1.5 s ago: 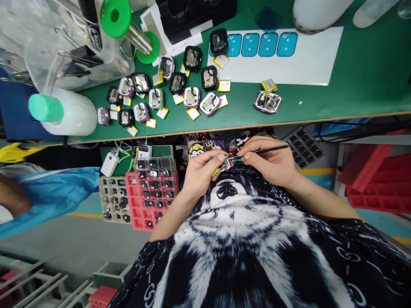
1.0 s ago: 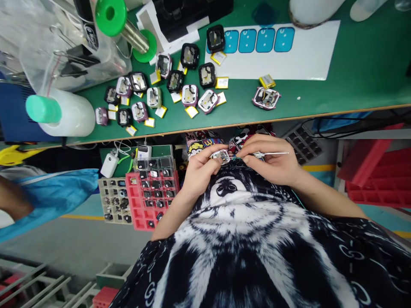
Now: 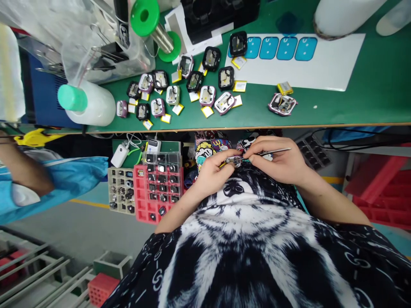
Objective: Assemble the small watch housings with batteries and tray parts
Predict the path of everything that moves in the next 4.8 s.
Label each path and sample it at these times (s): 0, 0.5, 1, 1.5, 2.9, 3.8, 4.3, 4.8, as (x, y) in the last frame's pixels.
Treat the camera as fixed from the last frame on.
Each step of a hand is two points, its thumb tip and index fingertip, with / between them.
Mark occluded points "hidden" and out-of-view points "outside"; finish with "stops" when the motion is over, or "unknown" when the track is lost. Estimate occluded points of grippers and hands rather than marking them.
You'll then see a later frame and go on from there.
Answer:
black metal tweezers: (266, 153) (265, 158) (265, 157) (265, 155) (265, 156) (265, 152) (269, 152) (253, 148)
purple watch housing with yellow battery: (234, 161) (228, 157) (228, 155) (228, 156) (228, 155) (226, 152) (228, 152) (204, 152)
left hand: (232, 163)/(244, 155) (229, 158)/(234, 147) (229, 156)/(234, 146) (229, 158)/(234, 148) (229, 158)/(234, 147) (227, 156)/(231, 144) (227, 153)/(232, 144) (200, 146)/(205, 143)
right hand: (249, 155)/(245, 159) (248, 159)/(241, 159) (248, 159)/(240, 158) (247, 157)/(241, 157) (247, 156)/(242, 155) (246, 154)/(244, 153) (253, 156)/(249, 155) (232, 151)/(232, 153)

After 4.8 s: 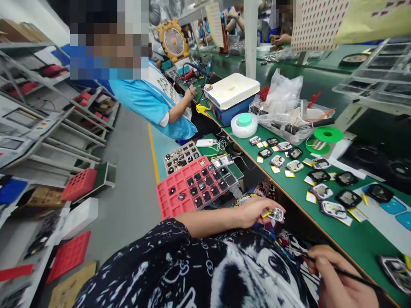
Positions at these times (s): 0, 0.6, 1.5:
black metal tweezers: (340, 271) (345, 278) hidden
purple watch housing with yellow battery: (276, 215) (268, 203) (366, 252)
left hand: (277, 208)/(286, 212) (272, 217)/(276, 200) (358, 255)/(371, 245)
right hand: (312, 247)/(308, 246) (324, 258)/(311, 260) (400, 286)/outside

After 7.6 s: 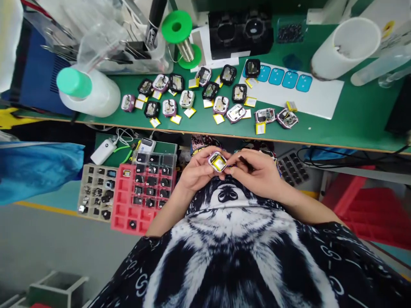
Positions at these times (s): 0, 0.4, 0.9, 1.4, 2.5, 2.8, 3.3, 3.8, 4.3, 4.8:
black metal tweezers: (243, 163) (236, 160) (240, 158) (245, 161) (239, 174) (240, 172) (270, 163) (252, 169) (249, 172) (253, 161)
purple watch housing with yellow battery: (218, 162) (223, 162) (223, 160) (225, 168) (220, 158) stops
left hand: (214, 169)/(219, 151) (226, 173)/(221, 154) (225, 170)/(223, 152) (220, 166)/(229, 161) (224, 163)/(224, 151) (227, 164)/(227, 156) (228, 162)/(228, 156) (227, 162)/(227, 159) (227, 162)/(228, 156) (226, 162)/(229, 159)
right hand: (228, 167)/(227, 166) (228, 168)/(228, 161) (231, 169)/(234, 165) (231, 162)/(230, 163) (226, 173)/(225, 169) (230, 176)/(229, 171) (258, 162)/(245, 158) (237, 166)/(236, 165) (235, 170)/(231, 167) (238, 159)/(238, 159)

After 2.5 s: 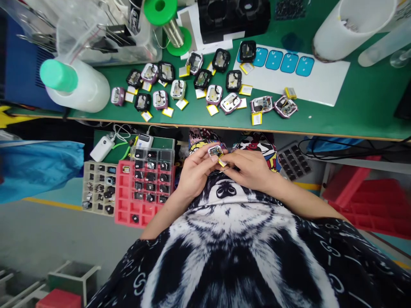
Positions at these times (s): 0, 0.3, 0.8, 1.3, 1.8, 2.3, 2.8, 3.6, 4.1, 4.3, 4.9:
black metal tweezers: (234, 167) (235, 165) (264, 154) (247, 162) (244, 165) (249, 154) (249, 156) (239, 166) (246, 168) (248, 167) (252, 170)
purple watch housing with yellow battery: (215, 151) (215, 152) (215, 151) (215, 151) (215, 151) (216, 152) (218, 156) (218, 154) (220, 153) (221, 154) (222, 157)
left hand: (219, 156)/(219, 144) (222, 157)/(222, 149) (222, 155)/(223, 149) (222, 156)/(222, 152) (222, 155)/(223, 149) (221, 155)/(224, 152) (218, 158)/(224, 153) (222, 158)/(224, 155) (222, 157)/(226, 147) stops
right hand: (221, 166)/(220, 162) (225, 170)/(224, 164) (252, 154)/(238, 150) (232, 159)/(230, 158) (230, 163)/(226, 160) (233, 152)/(233, 152) (235, 156)/(233, 155) (229, 170)/(222, 167) (232, 164)/(226, 163) (233, 163)/(228, 161) (237, 165)/(233, 165)

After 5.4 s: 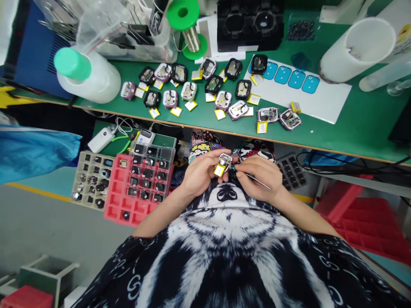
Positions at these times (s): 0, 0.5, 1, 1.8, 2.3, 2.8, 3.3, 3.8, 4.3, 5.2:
black metal tweezers: (253, 178) (251, 179) (253, 178) (253, 180) (262, 169) (259, 168) (251, 158) (255, 164) (255, 166) (259, 165)
purple watch housing with yellow battery: (225, 160) (225, 162) (225, 160) (222, 165) (223, 164) (225, 168) (229, 172) (224, 168) (223, 167) (223, 163)
left hand: (221, 160)/(231, 152) (223, 161)/(232, 153) (223, 159)/(230, 153) (220, 159)/(226, 158) (227, 167)/(232, 157) (230, 170)/(236, 162) (226, 176)/(240, 166) (225, 174)/(235, 162) (227, 171)/(234, 159) (227, 170)/(232, 154)
right hand: (238, 172)/(234, 170) (237, 175)/(232, 172) (237, 170)/(233, 169) (238, 173)/(234, 173) (245, 169)/(244, 168) (242, 167)/(239, 169) (238, 163)/(238, 168) (239, 167)/(237, 170) (239, 165)/(237, 166) (242, 164)/(242, 165)

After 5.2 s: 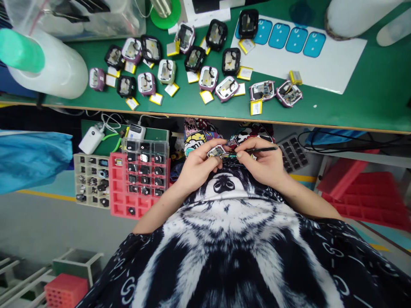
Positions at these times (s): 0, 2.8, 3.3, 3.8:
black metal tweezers: (256, 151) hidden hidden (225, 135)
purple watch housing with yellow battery: (217, 152) (229, 148) (223, 146) (216, 150)
left hand: (222, 159)/(227, 142) (225, 153)/(221, 151) (227, 153)/(222, 150) (216, 156)/(213, 151)

